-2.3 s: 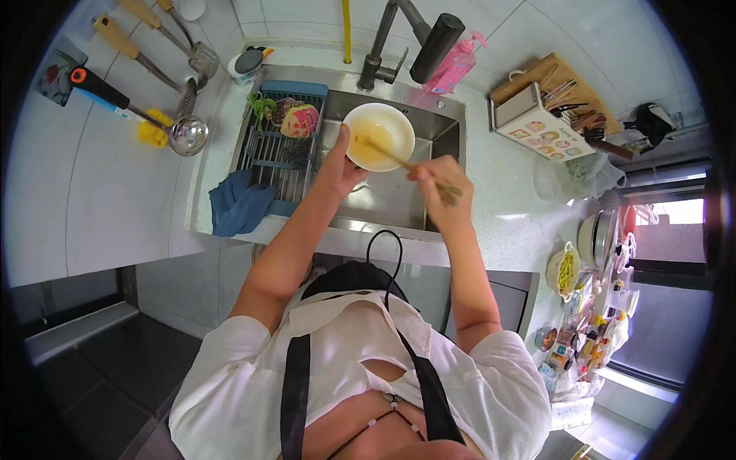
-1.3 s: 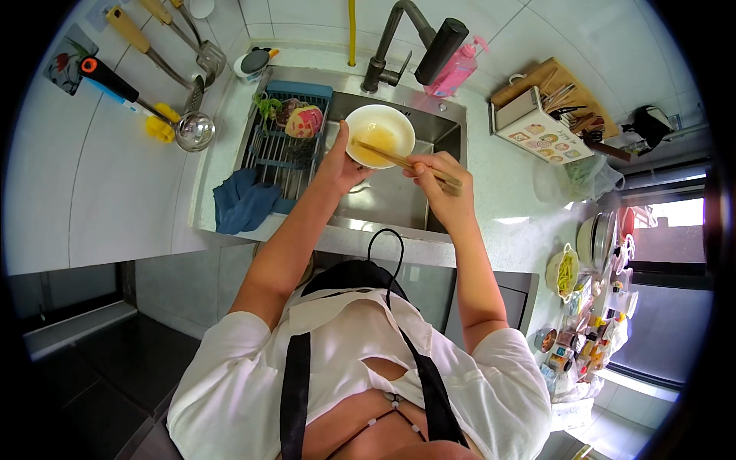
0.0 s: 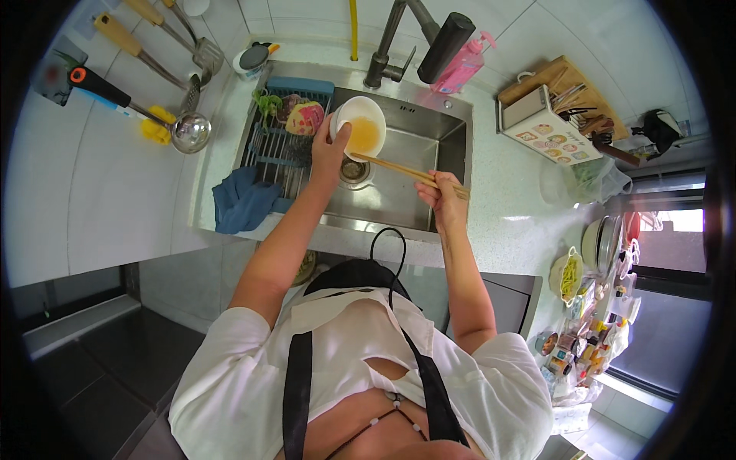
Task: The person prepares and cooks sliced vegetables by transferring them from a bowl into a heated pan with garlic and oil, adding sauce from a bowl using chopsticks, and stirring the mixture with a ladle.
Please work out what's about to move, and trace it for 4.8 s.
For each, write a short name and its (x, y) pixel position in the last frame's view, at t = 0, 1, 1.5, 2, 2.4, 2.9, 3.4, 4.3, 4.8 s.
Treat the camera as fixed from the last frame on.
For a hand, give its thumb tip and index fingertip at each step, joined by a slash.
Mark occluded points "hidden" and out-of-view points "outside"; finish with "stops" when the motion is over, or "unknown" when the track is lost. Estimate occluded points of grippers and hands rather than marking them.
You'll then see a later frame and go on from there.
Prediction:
small white bowl: (359, 128) (375, 152) (377, 163) (357, 177) (403, 281) outside outside outside outside
pair of wooden chopsticks: (408, 172) (442, 147) (445, 149) (434, 185) (451, 326) outside outside outside outside
left hand: (348, 124)/(342, 116) (354, 131)/(362, 138) (349, 136)/(367, 150) (335, 148)/(347, 151) (387, 226)/(396, 223) (422, 427)/(425, 419) outside outside outside
right hand: (442, 172)/(435, 173) (465, 131)/(457, 133) (460, 129)/(453, 134) (471, 182)/(462, 182) (485, 341)/(478, 334) outside outside outside outside

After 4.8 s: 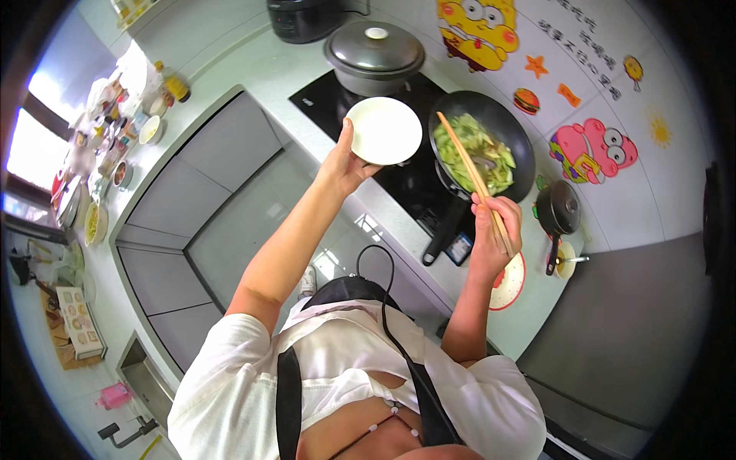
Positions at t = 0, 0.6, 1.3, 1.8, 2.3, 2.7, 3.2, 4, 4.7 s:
small white bowl: (383, 131) (252, 133) (204, 102) (208, 82) stops
pair of wooden chopsticks: (474, 178) (274, 145) (215, 87) (216, 77) stops
long-handled metal spatula: (485, 182) (485, 182) (485, 182) (485, 182) (485, 182) (485, 182) (485, 182) (523, 202) (519, 181)
left hand: (347, 117)/(367, 123) (231, 133)/(254, 136) (201, 118)/(213, 118) (206, 100)/(216, 98) (200, 111)/(210, 117) (203, 120)/(211, 121) (238, 118)/(242, 117) (319, 180)/(326, 176) (336, 173)/(342, 171)
right hand: (480, 206)/(489, 200) (315, 155)/(312, 152) (266, 98)/(265, 99) (260, 79)/(260, 80) (248, 74)/(254, 75) (259, 84)/(264, 84) (352, 175)/(359, 170) (550, 251)/(554, 234) (528, 230)/(537, 219)

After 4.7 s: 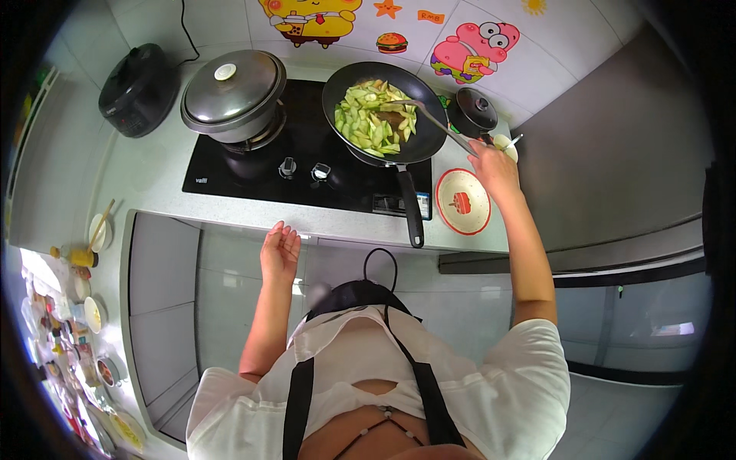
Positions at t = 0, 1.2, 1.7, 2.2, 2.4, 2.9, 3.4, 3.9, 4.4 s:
long-handled metal spatula: (437, 123) (445, 107) (436, 123) (463, 123) (443, 117) (448, 96) (418, 112) (461, 97) (424, 125)
left hand: (278, 229)/(280, 222) (344, 265)/(343, 258) (318, 259)/(317, 252) (321, 247)/(321, 240) (312, 252)/(312, 244) (313, 252)/(312, 245) (312, 262)/(310, 256) (315, 256)/(314, 249) (308, 270)/(308, 263)
right hand: (471, 158)/(472, 144) (475, 129)/(473, 117) (473, 136)/(468, 125) (501, 127)/(496, 119) (477, 131)/(475, 120) (480, 107)/(480, 107) (456, 127)/(455, 121) (490, 103)/(495, 95) (450, 126)/(451, 131)

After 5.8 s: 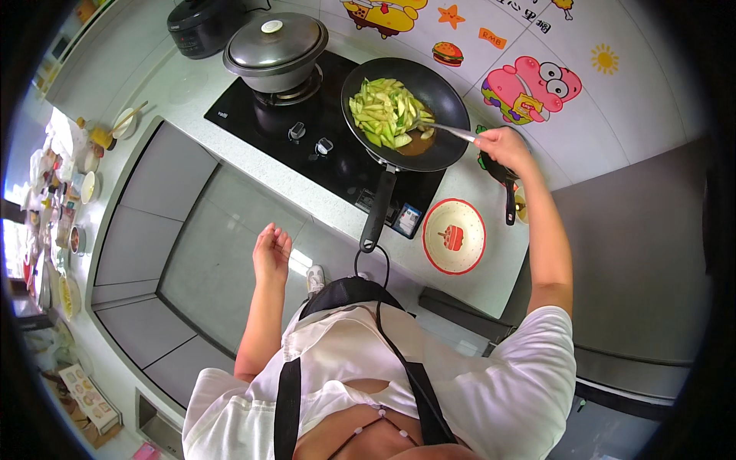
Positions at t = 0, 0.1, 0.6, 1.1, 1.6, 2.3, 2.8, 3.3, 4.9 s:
long-handled metal spatula: (447, 130) (450, 120) (428, 117) (480, 136) (458, 116) (473, 134) (453, 119) (470, 112) (464, 127)
right hand: (477, 143)/(480, 147) (484, 136)/(490, 136) (467, 128)/(470, 119) (532, 143)/(523, 136) (502, 141)/(498, 125) (511, 151)/(513, 147) (480, 139)/(482, 146) (503, 142)/(506, 129) (497, 162)/(499, 147)

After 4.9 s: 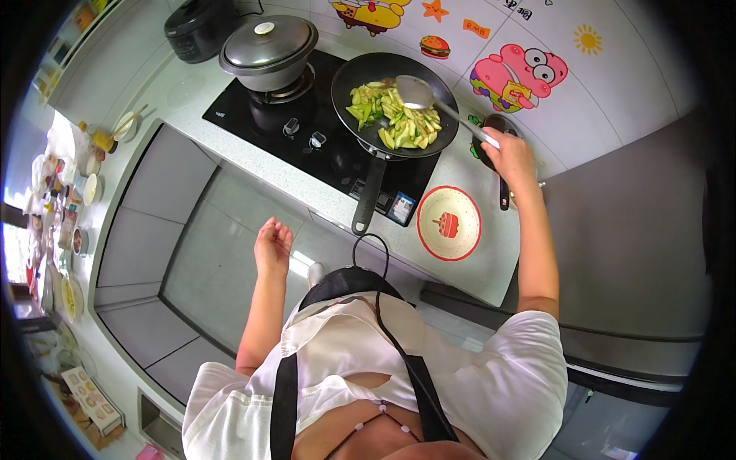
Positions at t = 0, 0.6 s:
long-handled metal spatula: (451, 113) (411, 112)
right hand: (485, 145)/(486, 130) (451, 136)/(445, 123)

